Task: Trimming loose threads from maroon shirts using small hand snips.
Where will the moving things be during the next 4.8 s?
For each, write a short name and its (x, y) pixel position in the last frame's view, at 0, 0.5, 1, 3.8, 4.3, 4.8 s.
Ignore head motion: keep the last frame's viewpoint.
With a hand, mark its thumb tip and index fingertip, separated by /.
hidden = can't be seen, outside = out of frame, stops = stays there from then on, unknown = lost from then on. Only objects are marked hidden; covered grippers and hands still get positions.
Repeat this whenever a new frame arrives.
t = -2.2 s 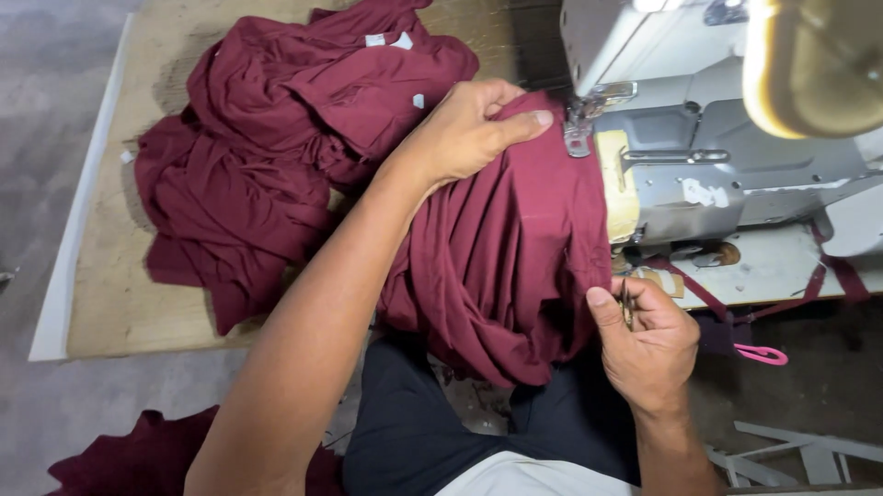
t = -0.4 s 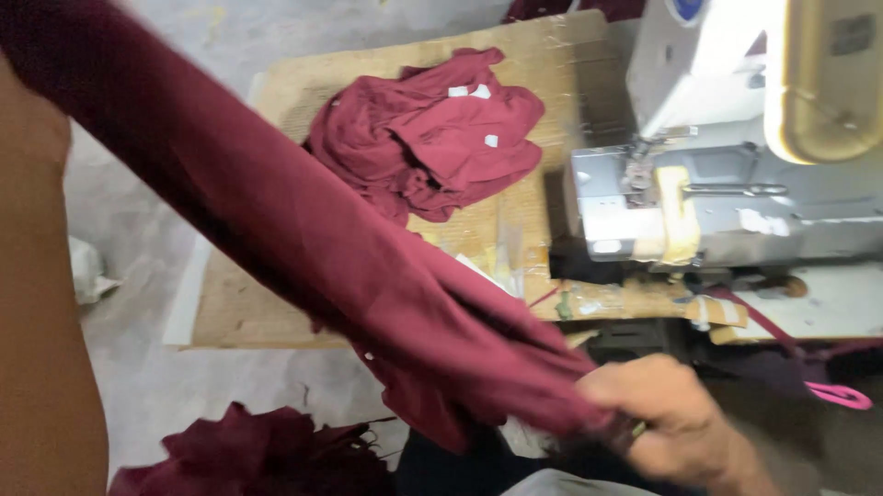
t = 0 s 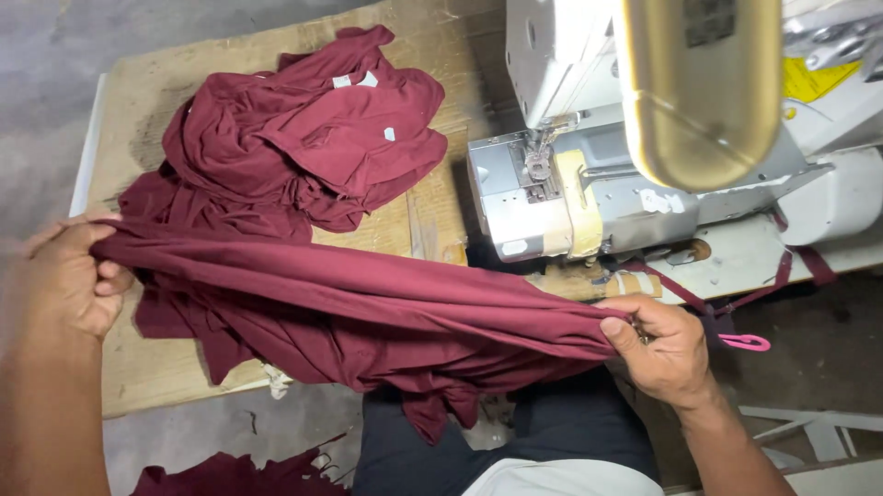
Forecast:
maroon shirt: (379, 310) (366, 311) (376, 333) hidden hidden hidden
maroon shirt with white label and sticker: (345, 131) (345, 131) (345, 131) (345, 131) (400, 240) (400, 328)
small yellow-handled thread snips: (640, 331) (641, 316) (724, 336) (600, 365) (629, 343) (483, 313)
left hand: (112, 228)/(117, 222) (78, 240)/(78, 223) (19, 371)/(10, 330) (194, 394)/(181, 353) (478, 390)/(507, 378) unknown
right hand: (607, 324)/(601, 310) (606, 316)/(616, 291) (718, 308)/(709, 307) (571, 410)/(548, 369) (577, 361)/(573, 321) (461, 327)/(475, 254)

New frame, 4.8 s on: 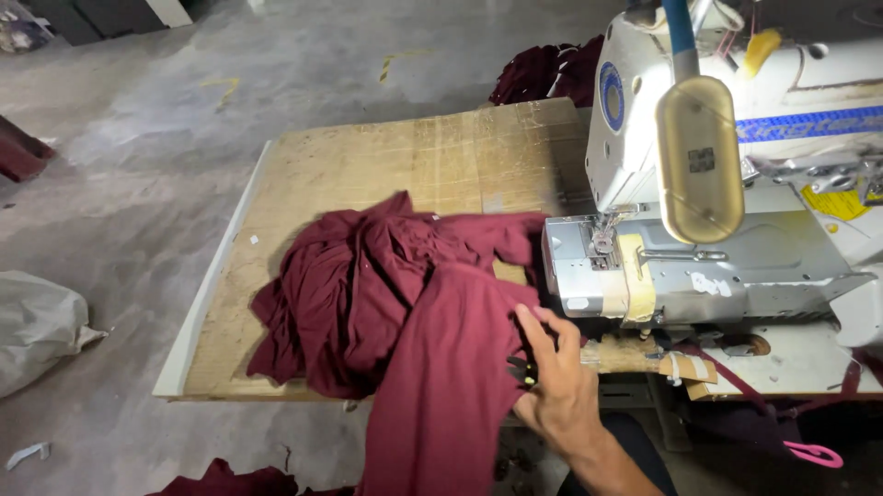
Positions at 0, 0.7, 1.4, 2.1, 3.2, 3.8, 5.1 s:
maroon shirt with white label and sticker: (448, 372) (524, 352) (519, 405) (450, 294) (439, 298) (447, 302) (444, 307)
crumpled bunch of maroon shirts: (345, 296) (356, 233) (316, 241) stops
small yellow-handled thread snips: (524, 372) (642, 378) (643, 430) (654, 386) (512, 431) (609, 413) (620, 386)
right hand: (503, 383)/(525, 317) (588, 365)/(601, 349) (603, 400)/(594, 383) (614, 371)/(618, 370) (492, 420)/(500, 381) (580, 389)/(584, 382) (605, 365)/(603, 352)

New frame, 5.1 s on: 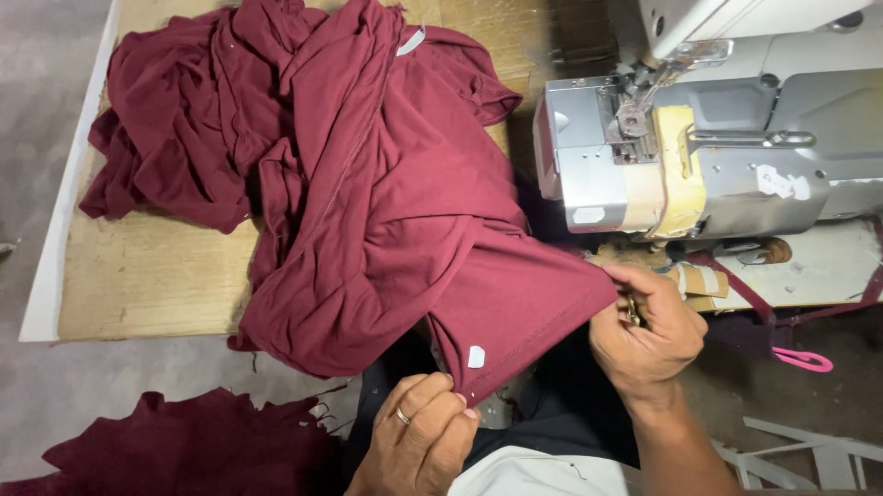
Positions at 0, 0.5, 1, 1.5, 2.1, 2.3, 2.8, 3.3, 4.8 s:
maroon shirt with white label and sticker: (400, 214) (386, 217) (416, 189) (417, 184) (401, 207) (406, 210) (416, 203) (427, 182) (456, 201)
small yellow-handled thread snips: (631, 309) (613, 329) (617, 267) (611, 259) (692, 288) (691, 289) (706, 276) (642, 366) (735, 463)
left hand: (472, 412)/(469, 417) (435, 390)/(436, 392) (391, 276)/(404, 285) (393, 280)/(409, 282) (222, 317)/(215, 307) (292, 364)/(246, 337) (335, 355)/(316, 400) (474, 236)/(482, 187) (411, 339)/(418, 348)
right hand: (612, 281)/(612, 266) (576, 302)/(586, 294) (577, 263)/(597, 312) (572, 254)/(593, 296) (652, 264)/(651, 287) (656, 257)/(652, 287) (663, 252)/(656, 271) (579, 353)/(627, 306) (669, 395)/(683, 375)

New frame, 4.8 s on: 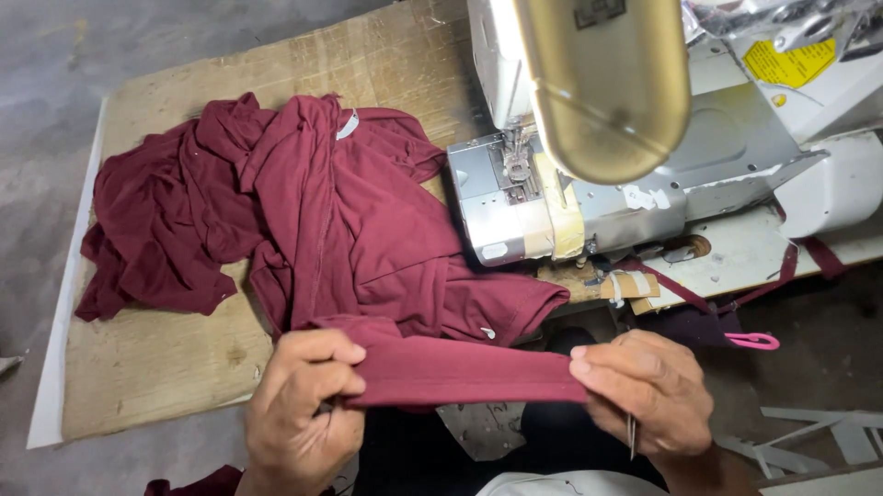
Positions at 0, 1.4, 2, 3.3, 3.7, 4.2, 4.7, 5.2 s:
small yellow-handled thread snips: (632, 431) (614, 456) (611, 461) (594, 370) (589, 348) (547, 354) (550, 345) (577, 352)
left hand: (352, 374)/(356, 379) (417, 421)/(419, 408) (422, 463)/(410, 445) (482, 334)/(481, 334) (458, 286)/(466, 296) (462, 309)/(469, 315) (466, 309)/(471, 317) (474, 305)/(478, 313)
right hand: (577, 384)/(582, 364) (560, 403)/(567, 394) (565, 413)/(568, 400) (534, 374)/(532, 360) (583, 364)/(584, 294) (522, 344)/(539, 309) (523, 337)/(538, 307) (529, 360)/(550, 291)

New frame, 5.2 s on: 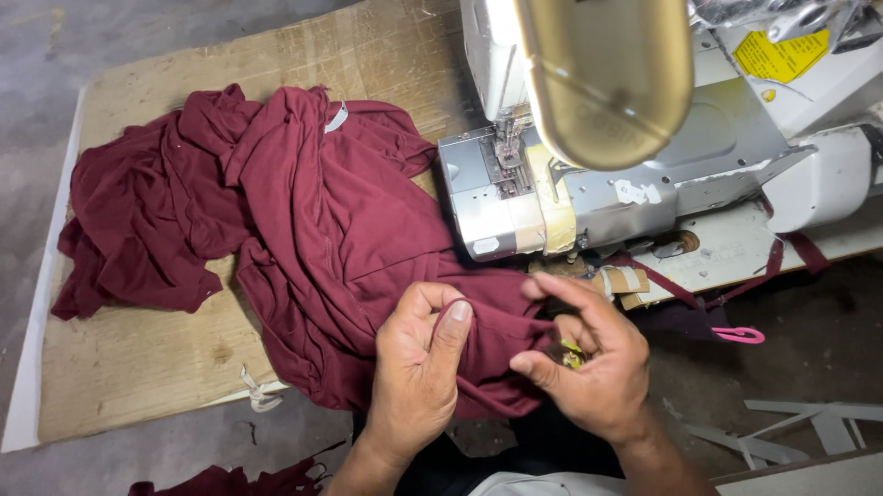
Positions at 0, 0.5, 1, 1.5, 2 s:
maroon shirt with white label and sticker: (362, 248) (355, 235) (355, 208) (353, 213) (358, 215)
small yellow-handled thread snips: (563, 353) (589, 295) (587, 284) (577, 261) (575, 260)
left hand: (462, 306)/(466, 314) (474, 176)/(485, 181) (483, 118)/(451, 149) (484, 117)/(482, 132) (503, 123)/(503, 101)
right hand: (516, 361)/(537, 293) (552, 277)/(543, 290) (542, 255)/(532, 267) (539, 239)/(541, 280) (537, 235)/(532, 266)

